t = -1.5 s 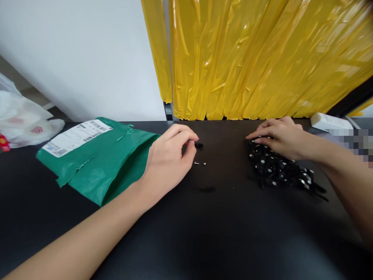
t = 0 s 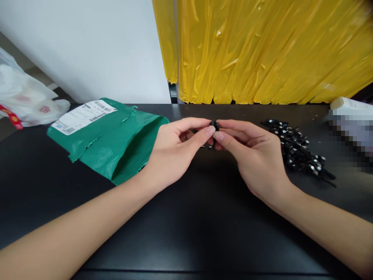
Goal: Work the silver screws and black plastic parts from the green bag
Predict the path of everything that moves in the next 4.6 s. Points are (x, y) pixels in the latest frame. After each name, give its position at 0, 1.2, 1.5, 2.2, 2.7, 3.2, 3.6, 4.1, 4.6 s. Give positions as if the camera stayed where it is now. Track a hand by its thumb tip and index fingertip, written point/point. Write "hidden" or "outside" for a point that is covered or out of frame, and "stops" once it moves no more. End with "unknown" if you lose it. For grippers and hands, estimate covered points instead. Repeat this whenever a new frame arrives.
left hand: (215, 129)/(217, 128) (216, 120)/(216, 130) (224, 121)/(217, 131) (214, 108)/(210, 134) (215, 116)/(214, 132) (213, 118)/(213, 135) (212, 124)/(212, 138) (215, 127)/(214, 134) (213, 121)/(210, 138)

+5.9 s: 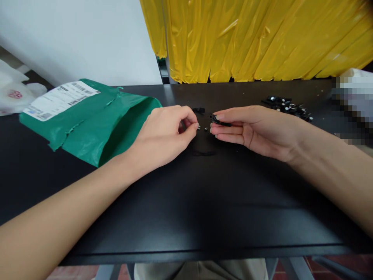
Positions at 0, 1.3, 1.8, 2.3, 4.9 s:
black plastic clip: (219, 121) (208, 121) (206, 109) (206, 109) (196, 112)
left hand: (194, 127)/(195, 131) (193, 131)/(195, 132) (210, 110)/(206, 114) (207, 111)/(199, 115) (191, 117)/(198, 113)
right hand: (216, 116)/(215, 115) (209, 124)/(208, 118) (205, 119)/(209, 108) (204, 119)/(211, 107) unknown

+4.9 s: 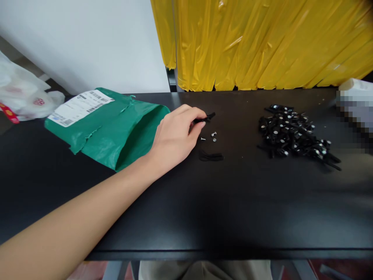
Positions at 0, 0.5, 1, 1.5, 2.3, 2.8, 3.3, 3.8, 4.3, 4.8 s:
black plastic clip: hidden hidden (256, 119) (230, 101) (224, 114) (222, 113) (222, 116) (222, 111) (222, 111) (224, 115)
left hand: (199, 124)/(206, 120) (199, 126)/(204, 122) (198, 122)/(204, 117) (206, 103)/(210, 102) (221, 114)/(222, 111) (217, 111)/(218, 111) (218, 106)/(219, 115) (218, 105)/(221, 113) (217, 109)/(220, 110) (219, 105)/(218, 122)

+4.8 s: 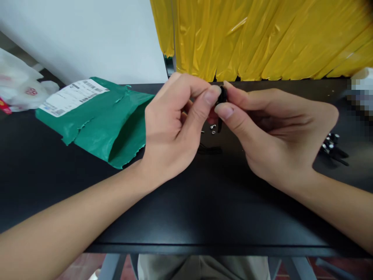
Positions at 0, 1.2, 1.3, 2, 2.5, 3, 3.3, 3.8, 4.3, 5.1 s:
black plastic clip: (221, 100) (216, 101) (216, 99) (219, 94) (219, 92) (219, 95) (218, 94) (220, 94) (215, 96) (227, 84)
left hand: (216, 88)/(214, 109) (224, 79)/(212, 111) (217, 79)/(211, 113) (218, 87)/(216, 94) (236, 75)/(216, 100) (217, 75)/(213, 108) (222, 75)/(218, 109) (216, 87)/(216, 97) (221, 64)/(208, 109) (240, 73)/(215, 81)
right hand: (215, 114)/(224, 96) (212, 107)/(214, 97) (213, 106)/(216, 97) (219, 100)/(221, 91) (218, 100)/(217, 89) (216, 104)/(214, 91) (217, 103)/(217, 90) (218, 104)/(218, 90) (215, 109)/(215, 93) (224, 98)/(226, 81)

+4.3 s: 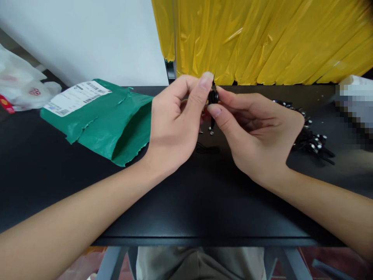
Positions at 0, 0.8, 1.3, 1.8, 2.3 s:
black plastic clip: (213, 99) (223, 89) (221, 95) stops
left hand: (219, 72)/(207, 110) (234, 81)/(213, 86) (240, 87)/(205, 91) (230, 84)/(219, 76) (221, 91)/(216, 102)
right hand: (213, 111)/(213, 97) (221, 101)/(223, 87) (219, 108)/(222, 91) (218, 110)/(220, 91) (219, 108)/(218, 93)

